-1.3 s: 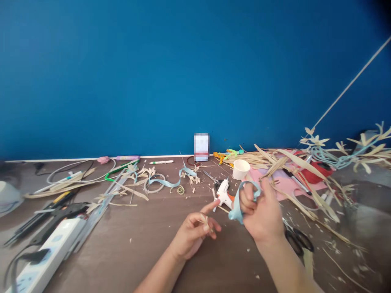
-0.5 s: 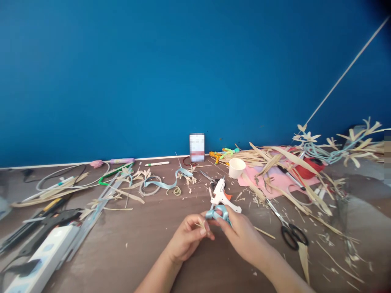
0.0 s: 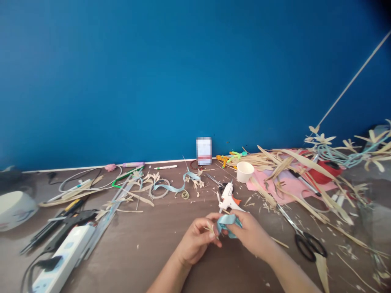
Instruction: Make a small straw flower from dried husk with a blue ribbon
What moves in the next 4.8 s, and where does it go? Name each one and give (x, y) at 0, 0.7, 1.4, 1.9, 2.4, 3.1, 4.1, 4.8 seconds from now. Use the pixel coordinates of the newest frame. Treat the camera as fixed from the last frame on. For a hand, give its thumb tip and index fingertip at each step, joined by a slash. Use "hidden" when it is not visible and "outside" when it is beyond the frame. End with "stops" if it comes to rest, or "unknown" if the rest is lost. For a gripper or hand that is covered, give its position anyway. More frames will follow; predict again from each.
light blue ribbon strip: (228, 223) (235, 227) (314, 212) hidden hidden hidden hidden hidden
small dried husk flower: (210, 230) (212, 243) (211, 232) (211, 232) (213, 231) (206, 208) (201, 203) (200, 202)
white hot glue gun with orange trigger: (228, 198) (228, 198) (228, 198) (228, 198) (228, 198) (228, 198) (229, 195) (233, 212)
left hand: (216, 236)/(218, 236) (218, 251)/(221, 250) (214, 239)/(215, 240) (214, 240)/(216, 239) (215, 239)/(216, 239) (210, 213)/(210, 215) (204, 207)/(204, 210) (204, 206)/(204, 209)
right hand: (225, 222)/(225, 229) (225, 223)/(220, 213) (316, 217)/(303, 201) unknown

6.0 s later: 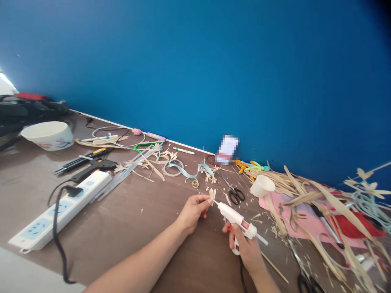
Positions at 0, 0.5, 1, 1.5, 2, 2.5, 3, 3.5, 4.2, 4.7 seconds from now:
right hand: (234, 223)/(226, 231) (233, 225)/(227, 232) (231, 229)/(229, 233) (248, 218)/(230, 226) (244, 228)/(229, 234) (241, 229)/(229, 232) (240, 229)/(229, 234) unknown

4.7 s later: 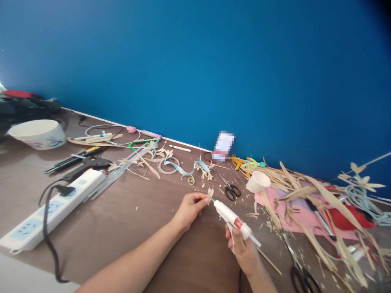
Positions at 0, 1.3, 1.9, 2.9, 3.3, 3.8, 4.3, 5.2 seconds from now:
small dried husk flower: (210, 195) (209, 192) (208, 195) (212, 198) (213, 200) (215, 202) (215, 202) (217, 207)
white hot glue gun with orange trigger: (232, 220) (234, 207) (232, 207) (232, 197) stops
small dried husk petal: hidden hidden hidden (247, 205) (216, 204) (217, 203) hidden hidden
left hand: (212, 199)/(212, 201) (210, 198)/(210, 200) (210, 200)/(211, 202) (214, 202)/(213, 208) (215, 205)/(216, 208) (216, 206)/(216, 209) (216, 207)/(217, 209) (217, 211)/(218, 213)
right hand: (232, 228)/(226, 225) (242, 220)/(239, 208) (246, 233)/(243, 237) (248, 204)/(248, 207) (218, 205)/(218, 207) (219, 205)/(218, 206) (219, 204)/(218, 206) (221, 211)/(219, 212)

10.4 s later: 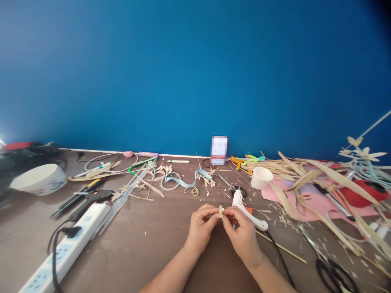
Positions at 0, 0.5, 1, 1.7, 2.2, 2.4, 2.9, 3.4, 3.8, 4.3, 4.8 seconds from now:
small dried husk flower: (221, 211) (221, 212) (221, 211) (222, 210) (223, 212) (223, 212) (221, 214) (219, 210) (212, 203) (210, 203) (220, 213)
left hand: (221, 215)/(223, 213) (221, 215)/(223, 214) (219, 215)/(222, 215) (221, 216)/(222, 217) (221, 217)/(223, 214) (220, 217)/(222, 215) (219, 217)/(221, 217) (219, 215)/(222, 215) (215, 210)/(220, 209) (214, 207)/(216, 207) (221, 218)/(225, 215)
right hand: (224, 216)/(222, 217) (225, 217)/(222, 220) (223, 219)/(220, 218) (223, 216)/(223, 219) (225, 216)/(224, 217) (225, 216)/(222, 216) (224, 218)/(222, 218) (225, 218)/(220, 216) (221, 221)/(214, 207) (221, 223)/(212, 208) (224, 218)/(222, 221)

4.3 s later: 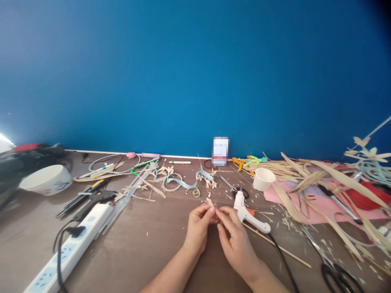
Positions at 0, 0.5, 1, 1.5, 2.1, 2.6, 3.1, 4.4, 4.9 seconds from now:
small dried husk flower: (211, 204) (221, 214) (224, 218) (228, 222) (228, 221) (228, 224) (231, 226) (234, 233) (237, 240)
left hand: (215, 209)/(218, 209) (222, 220)/(227, 217) (223, 220)/(228, 221) (225, 222)/(230, 223) (226, 223)/(229, 226) (228, 225)/(230, 230) (230, 227)/(233, 230) (233, 234)/(237, 239) (232, 238)/(238, 243)
right hand: (222, 225)/(213, 209) (225, 220)/(224, 222) (233, 217)/(229, 217) (232, 214)/(230, 224) (231, 216)/(230, 224) (231, 217)/(230, 225) (230, 218)/(235, 224) (231, 221)/(236, 233) (227, 221)/(238, 235)

